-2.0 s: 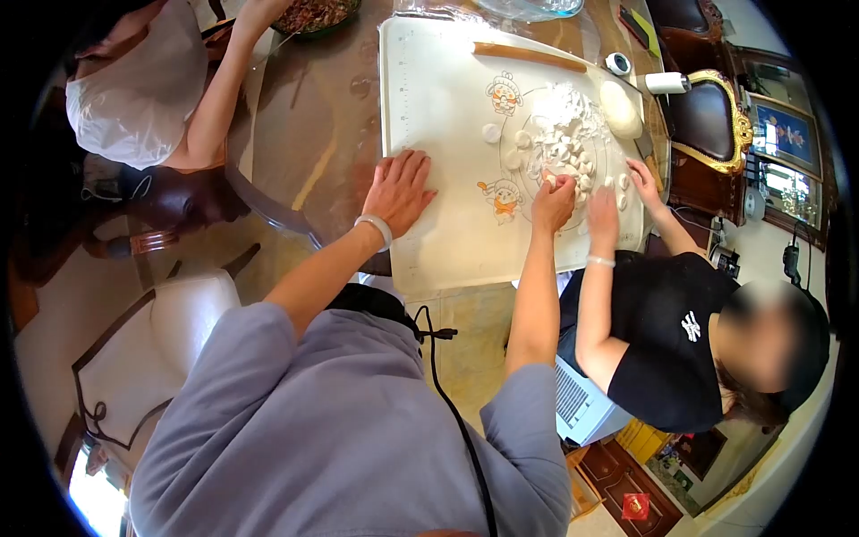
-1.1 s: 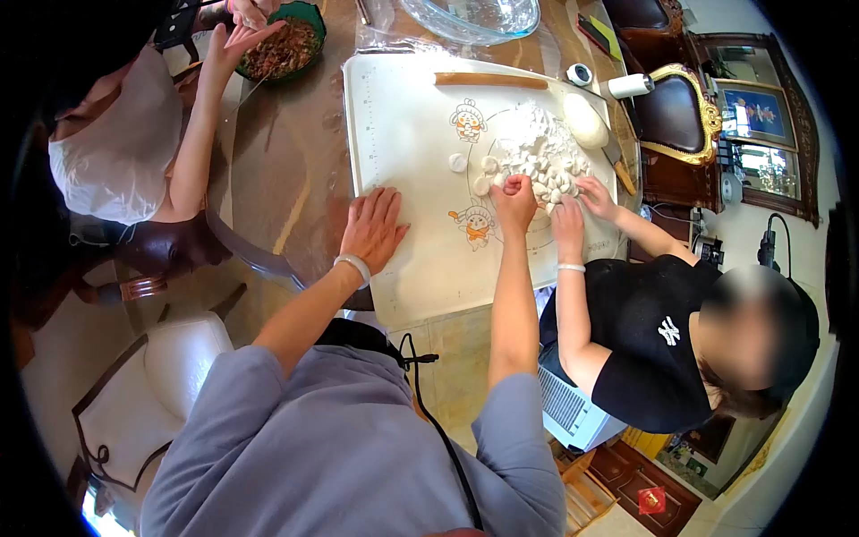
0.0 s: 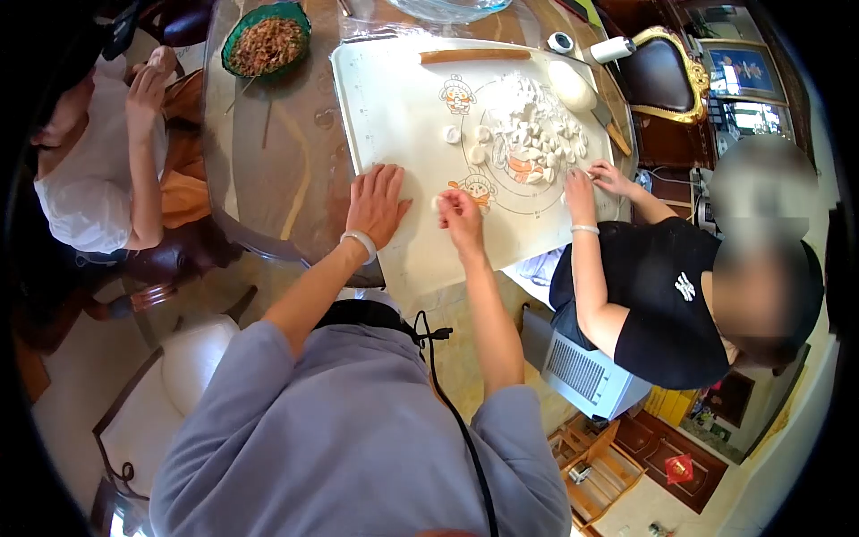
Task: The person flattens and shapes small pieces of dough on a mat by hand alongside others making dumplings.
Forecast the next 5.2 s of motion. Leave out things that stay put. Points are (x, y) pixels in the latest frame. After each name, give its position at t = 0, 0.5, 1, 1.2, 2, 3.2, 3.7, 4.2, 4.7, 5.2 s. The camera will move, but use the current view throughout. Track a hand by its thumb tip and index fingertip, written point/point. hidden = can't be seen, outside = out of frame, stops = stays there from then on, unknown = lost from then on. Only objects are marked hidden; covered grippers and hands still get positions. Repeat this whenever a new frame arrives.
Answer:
small white dough piece: (438, 203) (434, 210) (436, 218) (436, 217) (441, 216) (434, 219) (431, 217) (428, 221) stops
left hand: (405, 200)/(399, 171) (416, 216)/(424, 201) (418, 222)/(428, 203) (423, 225)/(428, 205) (423, 221)/(429, 203) (420, 220)/(417, 211) (413, 217)/(416, 202) (397, 227)/(402, 196) stops
right hand: (439, 202)/(441, 198) (429, 213)/(439, 214) (433, 206)/(440, 214) (432, 204)/(440, 211) (444, 218)/(442, 212) (438, 221)/(437, 213) (430, 214)/(440, 218) (419, 218)/(438, 220) (421, 212)/(442, 214) (430, 212)/(442, 212)

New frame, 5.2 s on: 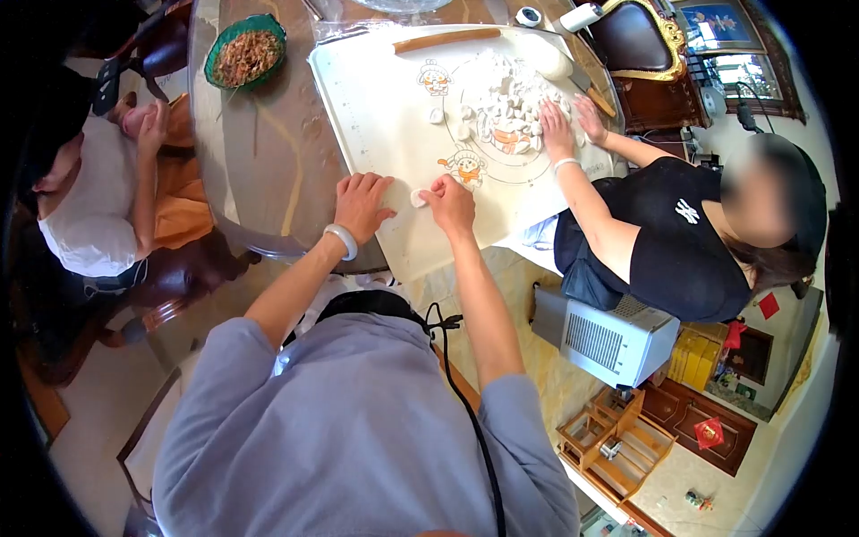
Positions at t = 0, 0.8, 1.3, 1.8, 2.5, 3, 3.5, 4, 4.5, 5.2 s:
small white dough piece: hidden hidden hidden hidden hidden hidden hidden (501, 132) (496, 135) (428, 196)
left hand: (390, 214)/(392, 180) (409, 205)/(411, 187) (405, 199)/(405, 186) (396, 201)/(399, 186) (402, 192)/(401, 176) (401, 193)/(401, 177) (403, 191)/(401, 176) (403, 190)/(401, 176) (402, 190)/(401, 176) (428, 208)/(430, 188)
right hand: (422, 193)/(434, 191) (435, 198)/(436, 191) (431, 195)/(433, 179) (416, 200)/(416, 188) (483, 123)/(487, 118) (510, 152)/(521, 140) (494, 125)/(499, 127) (503, 121)/(507, 125) (494, 138)/(504, 138) (433, 189)/(439, 190)

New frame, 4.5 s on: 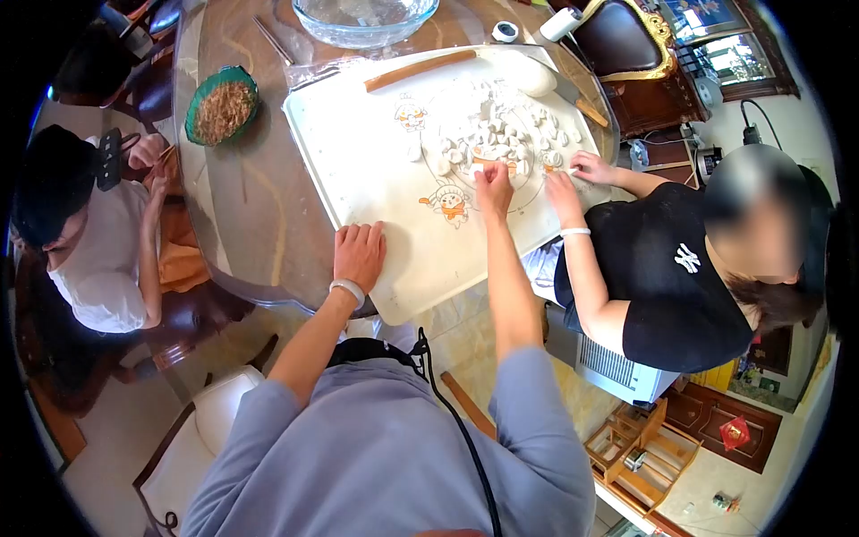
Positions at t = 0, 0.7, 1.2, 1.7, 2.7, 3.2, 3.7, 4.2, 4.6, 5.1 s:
small white dough piece: (478, 168) (409, 242) (409, 240) (407, 244) (399, 237) (398, 241) (401, 243) stops
left hand: (381, 240)/(379, 225) (409, 255)/(409, 235) (401, 250)/(400, 239) (394, 245)/(396, 240) (386, 251)/(396, 228) (386, 257)/(395, 235) (388, 254)/(396, 234) (389, 256)/(396, 234) (391, 257)/(398, 234) (401, 255)/(402, 237)
right hand: (476, 171)/(487, 170) (415, 233)/(421, 233) (422, 233)/(421, 230) (418, 248)/(416, 241) (401, 253)/(403, 241) (404, 244)/(424, 247) (399, 249)/(426, 240) (401, 246)/(425, 240) (408, 237)/(426, 240) (410, 250)/(428, 248)

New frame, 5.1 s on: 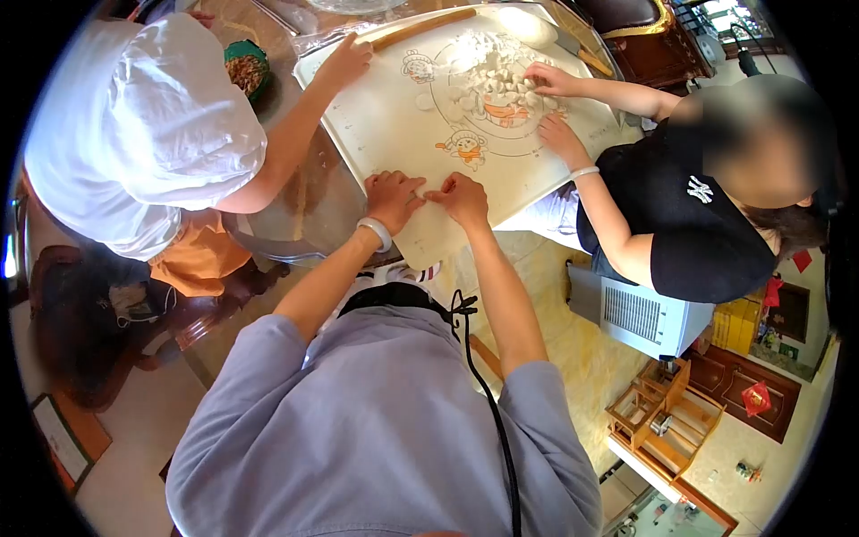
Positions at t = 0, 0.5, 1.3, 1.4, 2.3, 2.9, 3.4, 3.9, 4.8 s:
right hand: (429, 195)/(447, 193) (438, 195)/(438, 184) (441, 202)/(445, 191) (440, 200)/(443, 192) (428, 217)/(429, 195) (429, 216)/(431, 195) (427, 215)/(430, 193) (427, 215)/(429, 193) (432, 210)/(431, 193)

